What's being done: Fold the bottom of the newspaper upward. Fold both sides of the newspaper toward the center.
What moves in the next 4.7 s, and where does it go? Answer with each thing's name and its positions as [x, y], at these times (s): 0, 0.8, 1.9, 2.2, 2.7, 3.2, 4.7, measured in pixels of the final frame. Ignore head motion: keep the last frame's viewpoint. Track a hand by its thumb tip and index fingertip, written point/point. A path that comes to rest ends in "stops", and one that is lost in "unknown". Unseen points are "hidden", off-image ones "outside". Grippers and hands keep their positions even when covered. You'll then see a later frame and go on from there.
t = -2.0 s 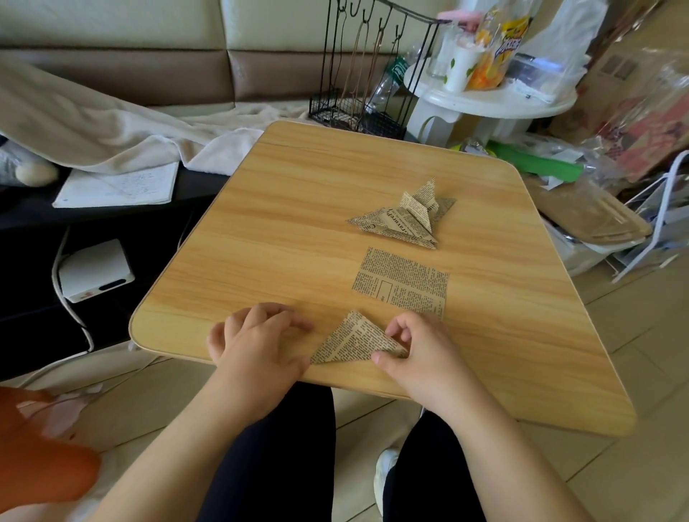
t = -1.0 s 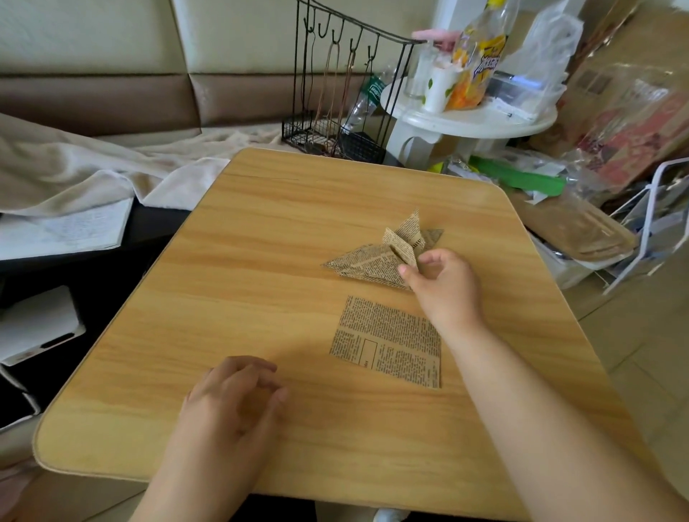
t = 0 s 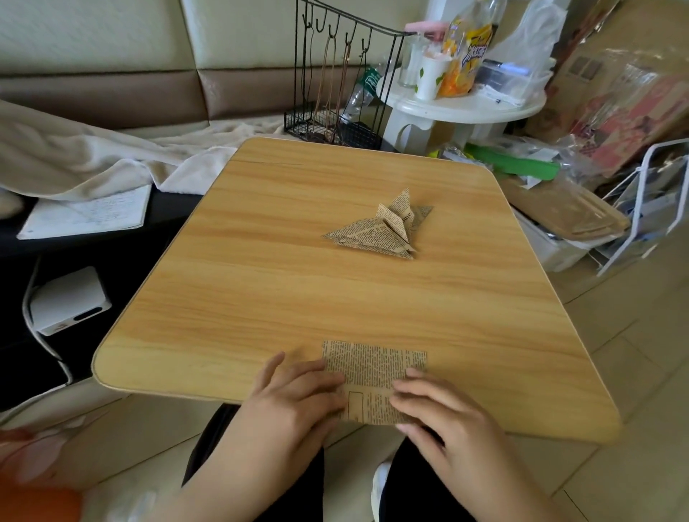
newspaper sheet with headline: [372, 381] [377, 387] [411, 344] [414, 340] [418, 340] [443, 350] [445, 326]
left hand: [343, 420]/[348, 400] [326, 399]/[349, 358] [374, 387]/[330, 387] [352, 373]/[320, 352] [357, 371]/[333, 358] [365, 383]/[349, 360] [359, 398]/[330, 353]
right hand: [395, 419]/[384, 399] [450, 397]/[431, 379] [427, 366]/[434, 378] [426, 360]/[436, 361] [417, 350]/[440, 349] [392, 352]/[418, 316] [421, 325]/[429, 300]

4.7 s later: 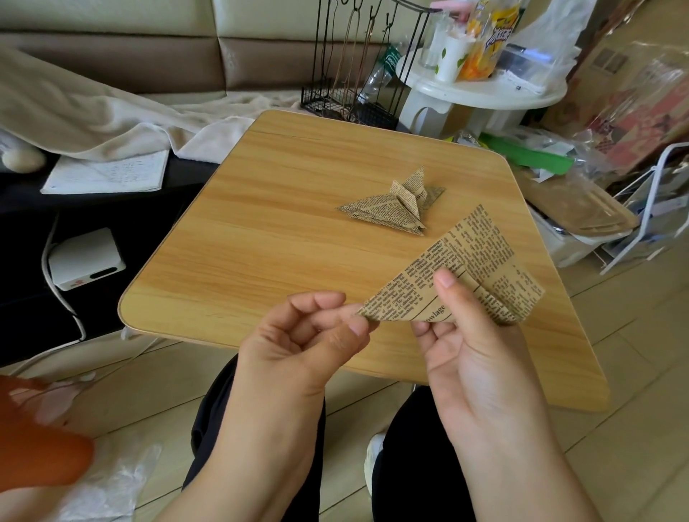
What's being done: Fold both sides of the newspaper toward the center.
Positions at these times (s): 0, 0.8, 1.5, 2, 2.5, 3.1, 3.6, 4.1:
newspaper sheet with headline: [458, 277] [457, 276] [421, 348] [418, 336] [415, 313] stops
left hand: [376, 332]/[349, 297] [399, 306]/[397, 283] [367, 332]/[381, 308] [380, 322]/[370, 295] [342, 283]/[348, 291] [337, 284]/[334, 295] [330, 281]/[335, 292] [375, 304]/[353, 278]
right hand: [435, 275]/[444, 253] [415, 281]/[424, 259] [398, 329]/[401, 305] [404, 306]/[399, 289] [425, 292]/[421, 282] [422, 293]/[404, 290] [415, 291]/[401, 286] [420, 288]/[403, 288]

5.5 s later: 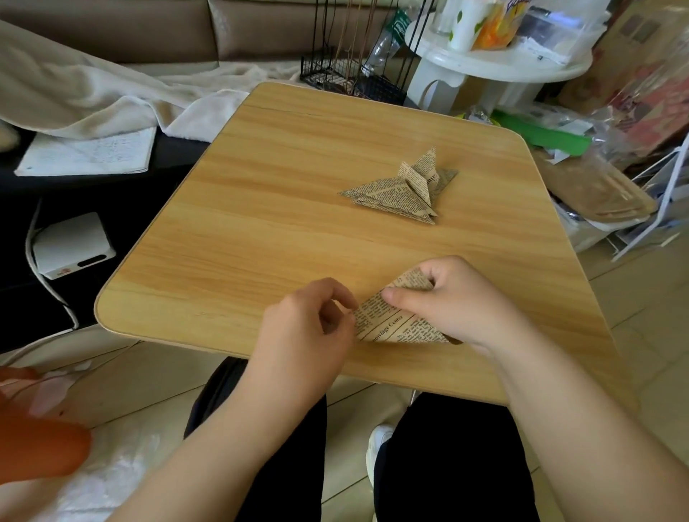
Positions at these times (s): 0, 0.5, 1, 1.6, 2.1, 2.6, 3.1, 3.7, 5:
newspaper sheet with headline: [401, 314] [380, 299] [375, 289] [382, 299] [386, 302] [387, 300] [383, 307] [379, 309] [393, 316]
left hand: [351, 314]/[360, 311] [349, 321]/[363, 307] [353, 323]/[360, 305] [361, 308]/[365, 296] [359, 308]/[365, 295] [361, 312]/[371, 301] [354, 313]/[362, 304] [347, 329]/[344, 329] [336, 330]/[357, 325]
right hand: [369, 292]/[386, 299] [356, 283]/[370, 275] [372, 317]/[363, 309] [375, 319]/[381, 336] [404, 322]/[419, 329] [402, 310]/[418, 308] [374, 327]/[390, 338] [372, 329]/[388, 337] [416, 338]/[438, 346]

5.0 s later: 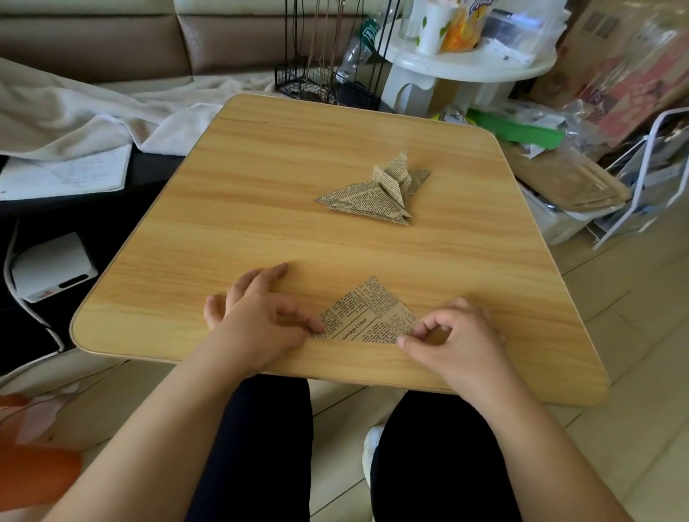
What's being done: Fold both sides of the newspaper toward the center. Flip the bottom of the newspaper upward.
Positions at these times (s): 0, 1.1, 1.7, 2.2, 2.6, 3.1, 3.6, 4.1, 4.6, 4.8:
newspaper sheet with headline: [368, 317] [361, 318] [357, 369] [345, 365] [368, 363] [397, 335] [396, 292] [385, 283] stops
left hand: [313, 334]/[333, 328] [288, 321]/[328, 317] [321, 394]/[341, 359] [300, 406]/[333, 378] [335, 388]/[332, 373] [332, 390]/[342, 357] [350, 354]/[329, 333] [325, 328]/[318, 309] [341, 326]/[337, 325] [341, 327]/[322, 322]
right hand: [393, 337]/[414, 343] [361, 358]/[349, 340] [395, 389]/[367, 365] [363, 392]/[351, 374] [402, 401]/[385, 346] [433, 385]/[416, 335] [422, 345]/[430, 334] [417, 309]/[440, 280] [417, 296]/[439, 272] [419, 299]/[435, 278]

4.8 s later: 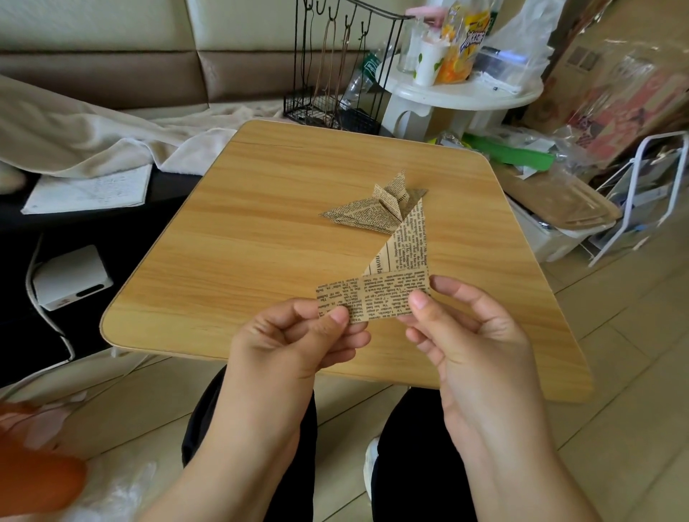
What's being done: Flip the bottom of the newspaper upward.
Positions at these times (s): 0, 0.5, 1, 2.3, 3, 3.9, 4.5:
newspaper sheet with headline: [386, 278] [362, 311] [359, 321] [355, 326] [355, 326] [352, 326] [343, 328]
left hand: [346, 316]/[330, 312] [326, 326]/[324, 324] [337, 342]/[341, 340] [331, 334]/[337, 332] [344, 335]/[333, 337] [343, 333]/[332, 338] [311, 336]/[317, 332]
right hand: [413, 293]/[427, 277] [382, 317]/[386, 316] [376, 317]/[382, 318] [363, 328]/[370, 313] [338, 342]/[360, 344] [352, 336]/[363, 336] [330, 341]/[354, 340]

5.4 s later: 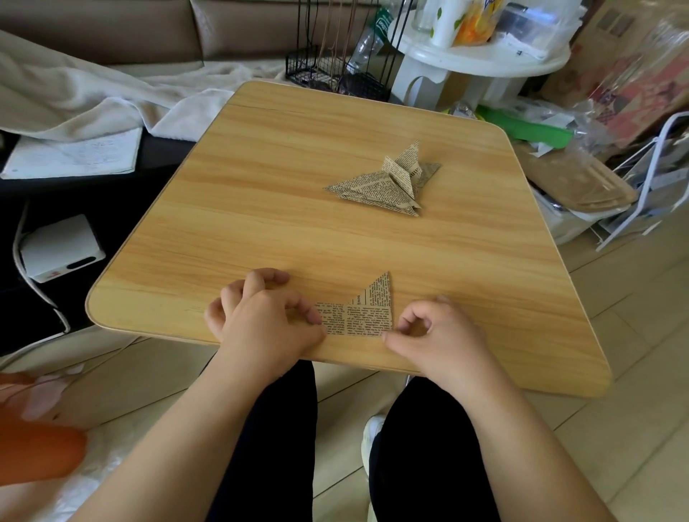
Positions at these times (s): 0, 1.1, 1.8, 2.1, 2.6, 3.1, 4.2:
newspaper sheet with headline: [358, 314] [356, 312] [371, 306] [373, 290] [375, 284] [364, 271] [368, 283]
left hand: [325, 323]/[319, 320] [309, 319]/[311, 298] [351, 326]/[347, 332] [363, 328]/[372, 342] [393, 369]/[385, 351] [409, 377]/[394, 382] [413, 358]/[392, 384]
right hand: [379, 335]/[401, 341] [359, 323]/[373, 289] [402, 339]/[372, 319] [392, 367]/[375, 344] [407, 350]/[413, 341] [377, 320]/[408, 328] [408, 331]/[414, 320]

